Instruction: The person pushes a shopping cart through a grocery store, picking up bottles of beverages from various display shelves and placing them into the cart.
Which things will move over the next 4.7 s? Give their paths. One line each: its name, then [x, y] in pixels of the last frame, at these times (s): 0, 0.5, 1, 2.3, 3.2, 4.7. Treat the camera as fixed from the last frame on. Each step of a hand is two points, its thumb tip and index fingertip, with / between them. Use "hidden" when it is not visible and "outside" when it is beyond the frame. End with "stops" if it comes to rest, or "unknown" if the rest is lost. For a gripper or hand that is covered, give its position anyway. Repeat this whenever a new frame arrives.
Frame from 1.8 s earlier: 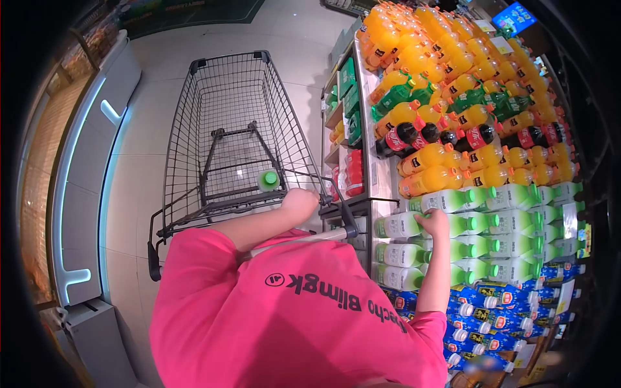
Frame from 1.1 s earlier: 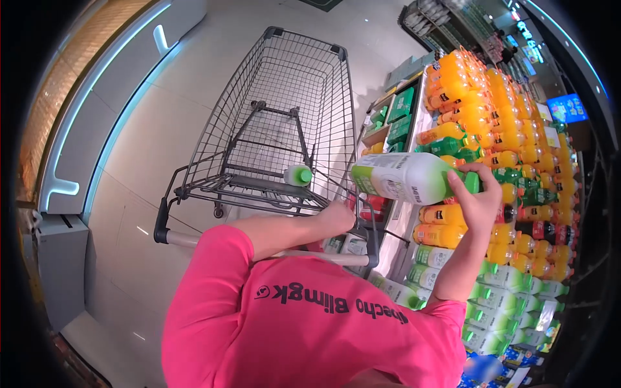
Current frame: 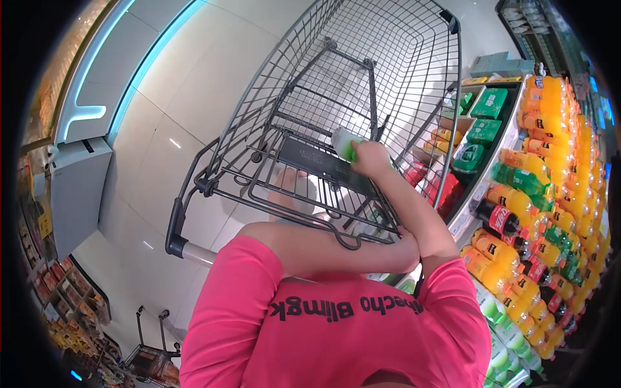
metal shopping cart: [330, 131] [334, 140] [367, 171] [453, 57] [472, 45] [507, 33]
white bottle with green cap: [346, 145] [349, 153] [369, 180] [439, 108] [464, 78] [493, 62]
white bottle with green cap: [370, 157] [375, 160] [391, 186] [451, 121] [473, 94] [499, 76]
left hand: [396, 261]/[401, 252] [402, 254]/[403, 246] [270, 269]/[262, 270] [400, 148]/[356, 151] [445, 81]/[424, 78] [487, 52]/[473, 48]
right hand: [356, 163]/[355, 148] [379, 182]/[385, 158] [405, 257]/[415, 233] [469, 191]/[465, 199] [492, 144]/[490, 157] [515, 111]/[512, 118]

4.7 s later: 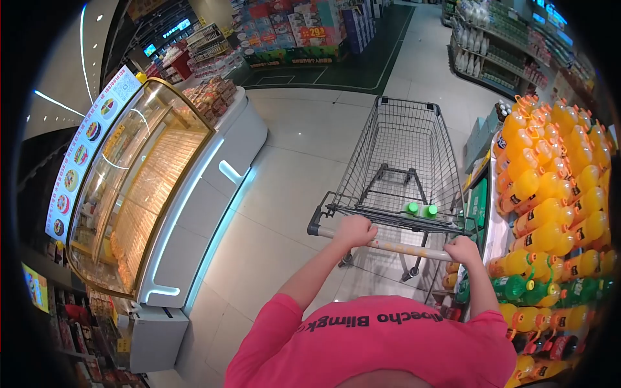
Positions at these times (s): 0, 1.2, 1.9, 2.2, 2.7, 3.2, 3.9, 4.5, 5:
metal shopping cart: [398, 175] [435, 136] [454, 118] [455, 106] [445, 87] [440, 74] [447, 63] [447, 54] [455, 53]
white bottle with green cap: [411, 209] [445, 168] [461, 148] [463, 133] [450, 105] [446, 89] [451, 76] [448, 63] [455, 62]
white bottle with green cap: [430, 211] [460, 171] [475, 152] [475, 138] [461, 108] [456, 93] [460, 80] [456, 67] [462, 65]
left hand: [376, 228]/[364, 233] [410, 185]/[399, 191] [422, 156]/[412, 160] [420, 138]/[411, 141] [418, 108]/[411, 111] [417, 90]/[410, 93] [416, 71]/[409, 71] [421, 61]/[416, 62] [430, 56]/[425, 57]
right hand: [446, 247]/[451, 253] [472, 207]/[476, 217] [481, 177]/[484, 186] [477, 156]/[480, 167] [468, 127]/[472, 136] [462, 108]/[466, 117] [456, 87]/[459, 94] [457, 76]/[459, 82] [461, 73]/[462, 79]

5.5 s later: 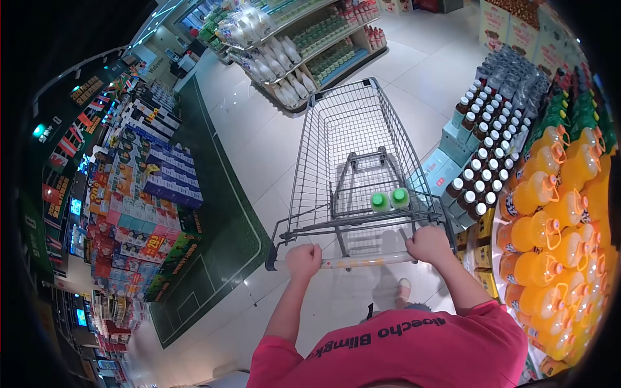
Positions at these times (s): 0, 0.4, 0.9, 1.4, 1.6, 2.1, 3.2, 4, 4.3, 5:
metal shopping cart: [355, 173] [349, 133] [337, 101] [344, 84] [351, 74] [368, 57] [371, 36] [366, 44] [366, 44] [382, 48]
white bottle with green cap: [379, 202] [371, 167] [357, 133] [364, 120] [368, 110] [380, 92] [375, 69] [370, 76] [370, 76] [375, 74]
white bottle with green cap: [400, 199] [390, 162] [373, 130] [378, 118] [380, 109] [392, 92] [381, 69] [372, 78] [371, 80] [378, 79]
left hand: [318, 245]/[313, 255] [309, 198]/[304, 209] [297, 147]/[292, 156] [303, 121]/[298, 128] [309, 106]/[304, 113] [324, 82]/[318, 87] [333, 46]/[330, 50] [323, 38]/[321, 37] [327, 57]/[317, 49] [323, 61]/[318, 49]
right hand: [412, 241]/[420, 246] [396, 193]/[406, 200] [370, 148]/[379, 157] [366, 130]/[374, 140] [366, 117]/[373, 128] [372, 94]/[377, 104] [352, 61]/[355, 69] [371, 73]/[376, 74] [366, 74]/[370, 75] [407, 73]/[413, 72]

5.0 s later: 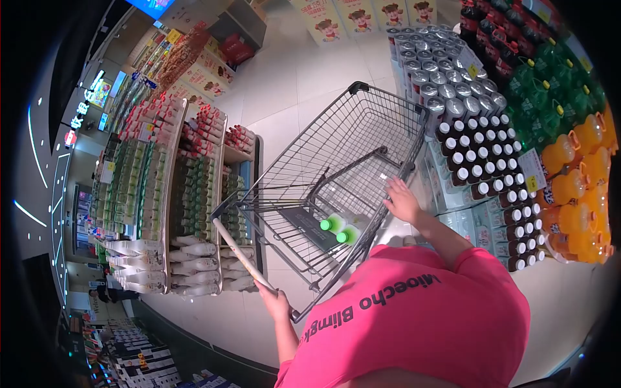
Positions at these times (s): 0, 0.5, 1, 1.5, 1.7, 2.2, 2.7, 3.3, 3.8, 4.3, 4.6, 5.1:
metal shopping cart: [320, 194] [321, 188] [302, 190] [306, 181] [313, 174] [336, 169] [340, 171] [335, 172] [334, 174] [338, 174] [331, 171] [331, 171]
white bottle with green cap: [334, 224] [315, 226] [294, 224] [294, 213] [298, 210] [311, 199] stops
white bottle with green cap: [350, 234] [326, 240] [301, 239] [299, 230] [302, 226] [310, 216] stops
brown tea bottle with white cap: hidden hidden hidden hidden hidden hidden [465, 189] [459, 178] [454, 177] [454, 150] [415, 165] [362, 191]
left hand: [280, 292]/[253, 280] [241, 280]/[234, 277] [214, 259]/[211, 258] [210, 238]/[206, 239] [211, 234]/[207, 236] [271, 207]/[260, 196] [336, 219]/[333, 218] [334, 216]/[330, 214] [331, 214]/[329, 213] [337, 212]/[333, 204] [369, 192]/[362, 158] [374, 209]/[371, 179]
right hand: [385, 201]/[387, 189] [395, 188]/[395, 175] [390, 194]/[397, 198] [392, 200]/[400, 202] [398, 198]/[406, 201] [410, 199]/[414, 200] [422, 191]/[424, 188] [455, 177]/[465, 172] [454, 174]/[464, 170] [459, 143]/[472, 136] [423, 166]/[425, 142] [371, 198]/[357, 183]

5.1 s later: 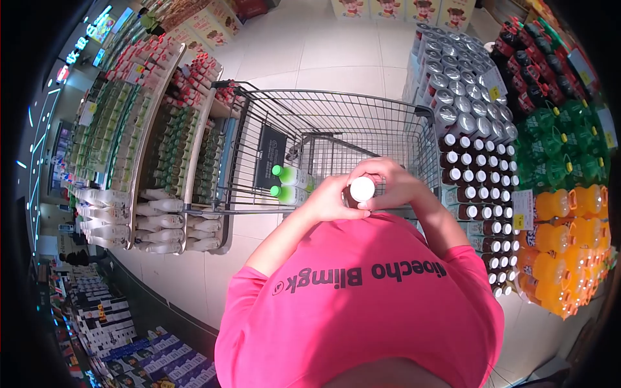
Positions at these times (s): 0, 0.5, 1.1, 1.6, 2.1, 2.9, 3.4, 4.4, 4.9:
metal shopping cart: [320, 150] [320, 150] [320, 150] [316, 158] [315, 156] [328, 167] [335, 156] [340, 127] [318, 139]
brown tea bottle with white cap: [358, 194] [327, 196] [344, 200] [314, 165] [301, 159] stops
brown tea bottle with white cap: [443, 177] [443, 177] [443, 177] [443, 177] [443, 177] [443, 177] [447, 176] [391, 166] [314, 140]
left hand: [366, 216]/[369, 182] [337, 200]/[325, 179] [343, 194]/[323, 178] [313, 157]/[300, 148] [301, 156]/[296, 151] [305, 167]/[298, 161] [341, 186]/[339, 181] [385, 182]/[395, 141] [321, 139]/[308, 131]
right hand: [367, 206]/[355, 184] [346, 204]/[334, 179] [366, 212]/[349, 191] [350, 196]/[351, 188] [373, 188]/[371, 185] [417, 172]/[416, 167] [446, 173]/[459, 172] [391, 171]/[394, 152] [377, 186]/[377, 182]

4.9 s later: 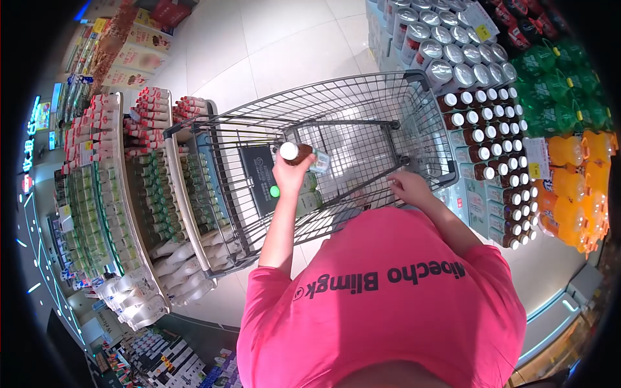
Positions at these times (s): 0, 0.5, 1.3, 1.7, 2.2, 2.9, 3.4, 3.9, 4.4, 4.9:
metal shopping cart: [310, 160] [302, 155] [303, 156] [305, 159] [335, 155] [346, 161] [340, 159] [334, 157] [331, 154] [319, 149]
brown tea bottle with white cap: [305, 157] [277, 148] [288, 152] [286, 153] [294, 158] stops
left hand: [313, 156]/[294, 150] [283, 144]/[268, 143] [288, 158]/[277, 156] [281, 155]/[268, 152] [369, 202]/[364, 194] [349, 216]/[349, 213] [351, 213]/[351, 210] [347, 212]/[347, 209] [337, 213]/[337, 210] [330, 206]/[331, 204]
right hand: [391, 186]/[389, 180] [392, 187]/[393, 186] [396, 189]/[398, 189] [396, 188]/[398, 190] [395, 188]/[395, 187] [434, 187]/[434, 186] [429, 185]/[430, 185] [423, 183]/[426, 183] [420, 176]/[422, 176] [414, 174]/[417, 174]

